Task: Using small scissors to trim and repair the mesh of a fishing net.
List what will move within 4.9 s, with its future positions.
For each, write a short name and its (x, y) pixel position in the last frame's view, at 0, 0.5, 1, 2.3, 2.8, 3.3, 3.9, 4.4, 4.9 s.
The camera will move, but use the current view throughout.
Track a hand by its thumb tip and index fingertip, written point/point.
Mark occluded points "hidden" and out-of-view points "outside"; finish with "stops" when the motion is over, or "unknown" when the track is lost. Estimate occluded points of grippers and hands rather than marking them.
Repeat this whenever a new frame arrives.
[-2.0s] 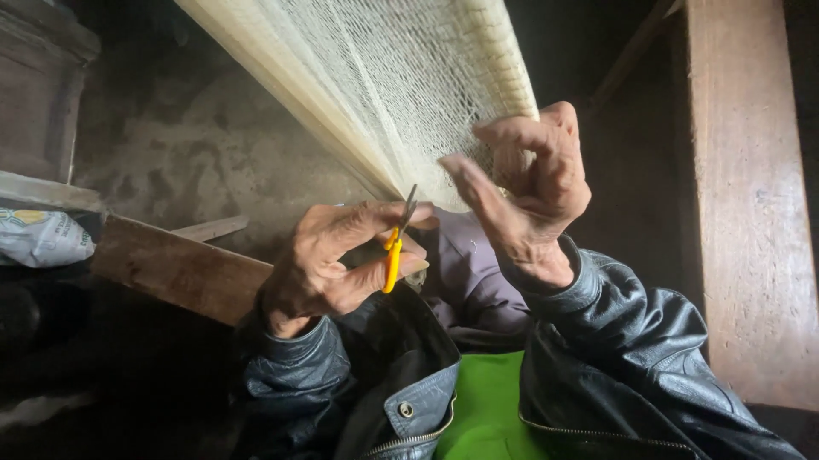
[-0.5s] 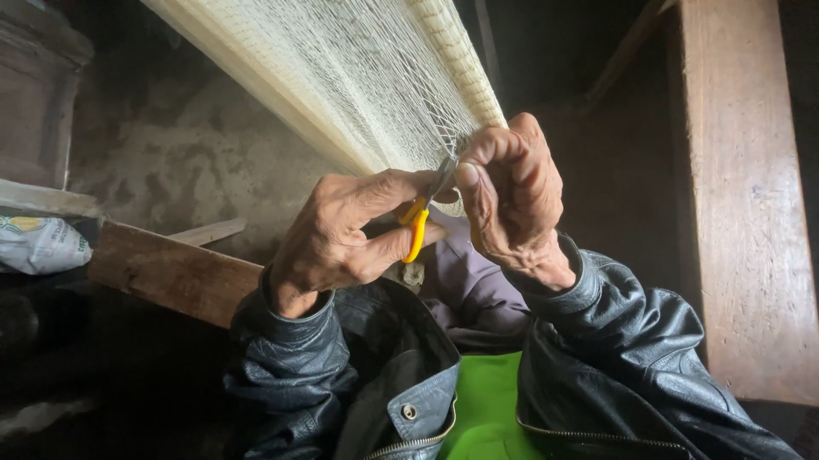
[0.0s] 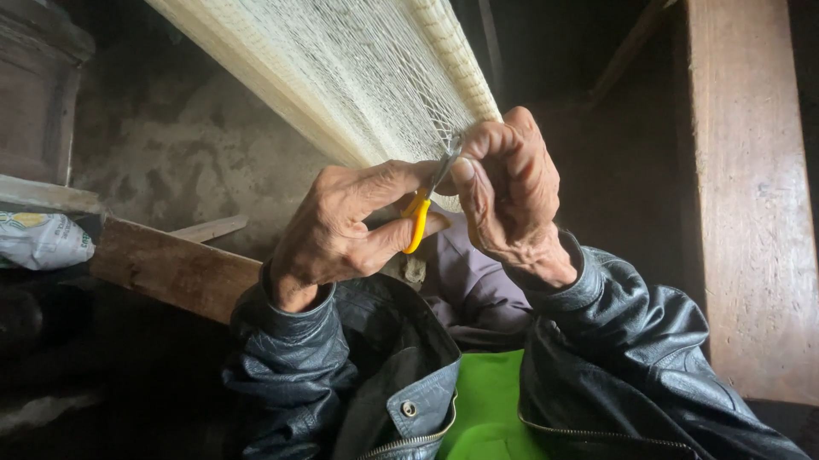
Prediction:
small yellow-handled scissors: (425, 199) (419, 199) (403, 244) (301, 331) (309, 341) (300, 335) (354, 172) (293, 225) (269, 270)
cream fishing net: (358, 74) (357, 76) (370, 82) (390, 101) (383, 97) (362, 83) (345, 75) (353, 96) (346, 114)
left hand: (444, 225)/(451, 170) (439, 222)/(447, 165) (423, 240)/(431, 209) (304, 321)/(294, 312) (311, 335)/(298, 325) (307, 327)/(299, 326) (397, 170)/(356, 159) (331, 211)/(296, 212) (304, 257)/(266, 261)
right hand: (460, 161)/(464, 161) (454, 163)/(458, 159) (473, 161)/(483, 156) (507, 138)/(500, 138) (487, 144)/(479, 145) (477, 145)/(467, 147) (440, 173)/(440, 173) (472, 158)/(480, 147) (495, 162)/(522, 139)

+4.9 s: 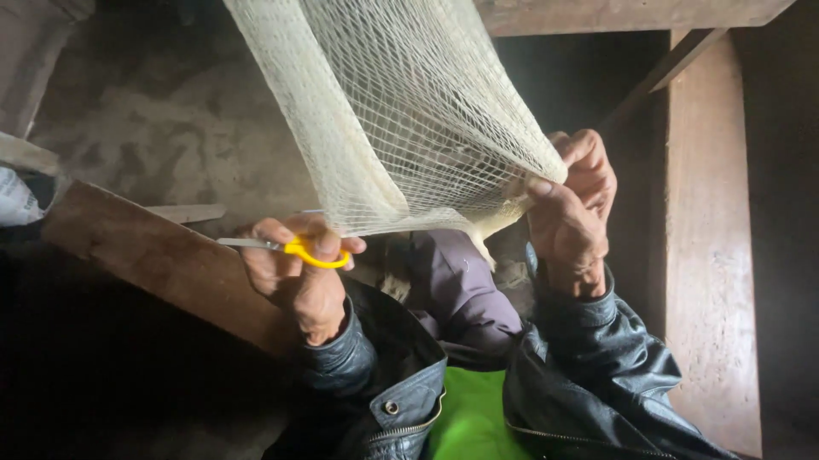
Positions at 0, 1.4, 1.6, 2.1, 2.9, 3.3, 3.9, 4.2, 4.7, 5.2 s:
small yellow-handled scissors: (292, 248) (303, 223) (305, 220) (319, 195) (394, 189) (405, 190) (410, 188) (405, 189) (396, 190) (382, 186)
cream fishing net: (403, 115) (404, 125) (403, 125) (417, 118) (425, 109) (425, 109) (426, 111) (429, 112) (431, 118) (431, 120)
left hand: (328, 242)/(291, 239) (339, 224)/(303, 219) (341, 220)/(308, 216) (358, 205)/(321, 195) (434, 198)/(400, 179) (447, 195)/(403, 172) (443, 195)/(408, 169) (442, 199)/(408, 174) (434, 199)/(401, 181) (422, 196)/(385, 178)
right hand: (528, 182)/(553, 167) (509, 165)/(532, 159) (500, 172)/(513, 153) (469, 201)/(456, 179) (464, 201)/(457, 184) (462, 201)/(457, 185) (459, 200)/(455, 183) (464, 196)/(462, 183) (477, 188)/(491, 201) (486, 184)/(469, 176)

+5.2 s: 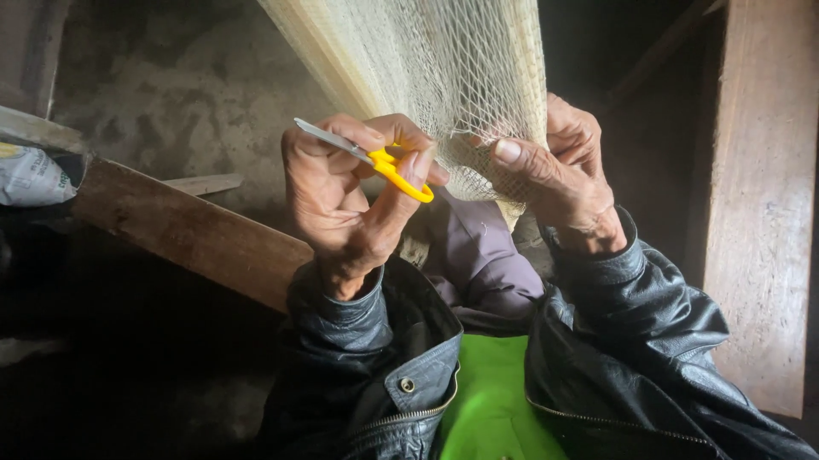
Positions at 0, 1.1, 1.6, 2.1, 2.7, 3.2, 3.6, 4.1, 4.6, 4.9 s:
small yellow-handled scissors: (374, 158) (402, 185) (397, 155) (385, 158) (426, 172) (446, 157) (407, 161) (434, 149) (452, 131) (424, 125)
cream fishing net: (429, 74) (430, 64) (426, 59) (435, 67) (431, 58) (433, 66) (433, 75) (426, 66) (430, 55) (431, 57)
left hand: (421, 166)/(374, 150) (470, 186)/(426, 169) (425, 173)/(392, 140) (406, 162)/(398, 151) (461, 159)/(421, 154) (471, 143)/(443, 142) (448, 160)/(415, 143) (457, 133)/(431, 131) (460, 113)/(455, 106) (441, 127)/(440, 119)
right hand: (498, 148)/(478, 138) (495, 155)/(494, 160) (487, 160)/(485, 157) (506, 153)/(502, 140) (494, 160)/(486, 146) (492, 154)/(484, 141) (491, 149)/(482, 126) (483, 148)/(475, 132) (494, 135)/(482, 104) (496, 135)/(486, 104)

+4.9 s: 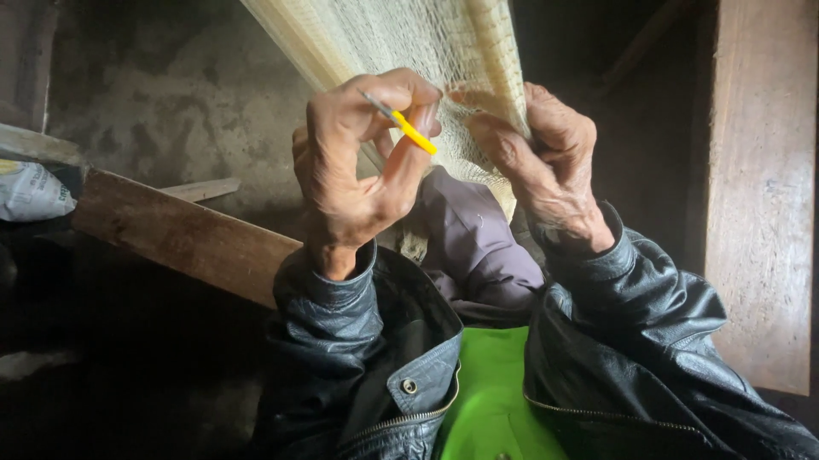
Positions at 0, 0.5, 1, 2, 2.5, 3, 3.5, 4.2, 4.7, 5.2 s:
small yellow-handled scissors: (399, 120) (423, 117) (390, 137) (369, 178) (380, 181) (385, 174) (373, 177) (376, 178) (377, 168) (388, 179)
cream fishing net: (403, 49) (400, 44) (411, 58) (405, 69) (405, 59) (392, 54) (398, 52) (395, 56) (397, 53) (390, 40)
left hand: (418, 121)/(415, 113) (433, 98)/(419, 92) (426, 134)/(386, 118) (367, 182)/(381, 177) (384, 201)/(385, 175) (370, 200)/(386, 160) (353, 165)/(432, 189) (371, 166)/(432, 188) (417, 173)/(369, 154) (425, 160)/(386, 149)
right hand: (478, 125)/(466, 94) (475, 125)/(462, 109) (475, 126)/(468, 112) (486, 115)/(477, 116) (505, 117)/(506, 126) (492, 119)/(479, 90) (479, 132)/(495, 110) (483, 127)/(500, 112) (482, 126)/(507, 113) (476, 137)/(497, 121)

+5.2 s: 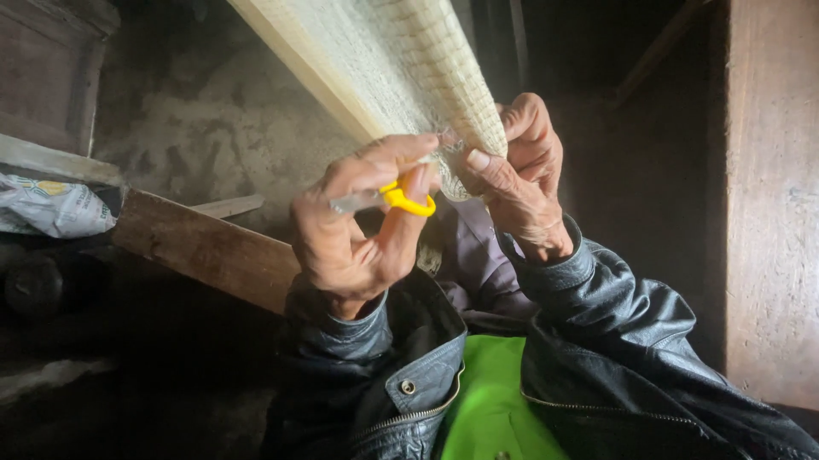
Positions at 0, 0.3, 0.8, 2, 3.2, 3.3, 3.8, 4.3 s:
small yellow-handled scissors: (389, 195) (395, 177) (389, 180) (403, 184) (353, 179) (345, 182) (306, 201) (281, 222)
cream fishing net: (390, 70) (389, 72) (392, 77) (392, 86) (371, 89) (369, 92) (387, 102) (374, 124)
left hand: (424, 177)/(386, 168) (428, 161)/(385, 166) (427, 163)/(396, 162) (430, 169)/(405, 162) (405, 184)/(355, 169) (394, 192)/(349, 172) (356, 204)/(308, 194) (323, 226)/(282, 215)
right hand: (475, 154)/(495, 139) (472, 153)/(475, 158) (467, 155)/(482, 155) (460, 149)/(481, 145) (431, 175)/(417, 172) (432, 170)/(424, 168) (452, 136)/(446, 145) (450, 137)/(451, 147)

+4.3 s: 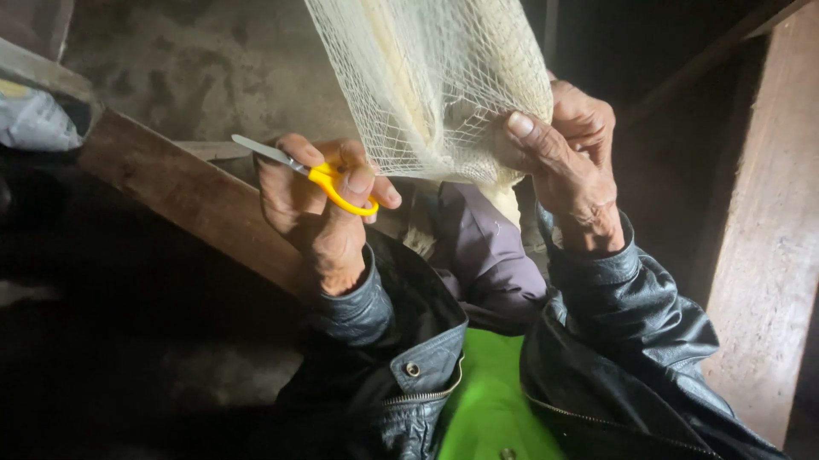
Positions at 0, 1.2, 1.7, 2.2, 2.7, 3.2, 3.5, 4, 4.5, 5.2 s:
small yellow-handled scissors: (315, 174) (374, 134) (384, 135) (401, 134) (436, 160) (463, 204) (482, 212) (494, 182) (494, 162) (490, 158)
cream fishing net: (438, 87) (480, 75) (484, 75) (493, 73) (502, 57) (487, 56) (484, 52) (479, 51) (483, 43) (476, 47)
left hand: (358, 187)/(318, 166) (411, 158)/(380, 130) (422, 164)/(394, 131) (445, 151)/(412, 127) (469, 183)/(442, 150) (488, 239)/(489, 204) (500, 254)/(521, 191) (496, 199)/(516, 164) (483, 149)/(507, 127) (477, 142)/(499, 123)
right hand: (511, 117)/(509, 129) (565, 100)/(564, 115) (582, 85)/(589, 111) (569, 103)/(549, 100) (575, 91)/(567, 125) (551, 88)/(570, 120) (541, 113)/(551, 132) (546, 130)/(551, 146) (533, 139)/(527, 143) (523, 143)/(519, 140)

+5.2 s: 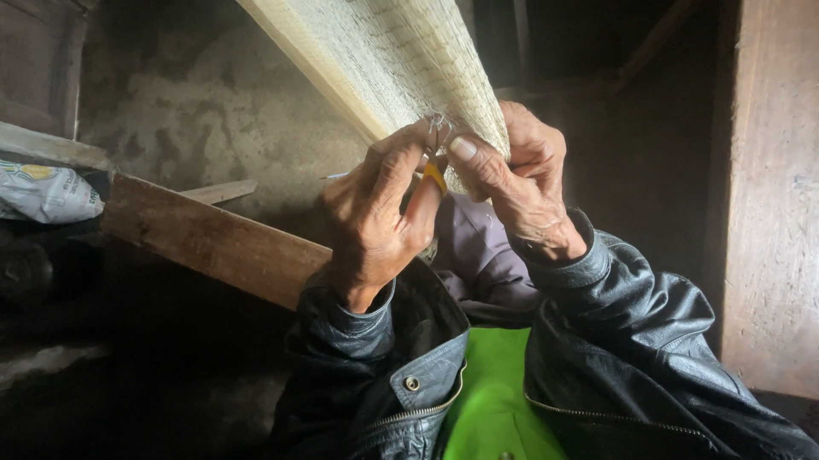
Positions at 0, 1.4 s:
left hand: (419, 153)/(430, 133) (419, 145)/(415, 120)

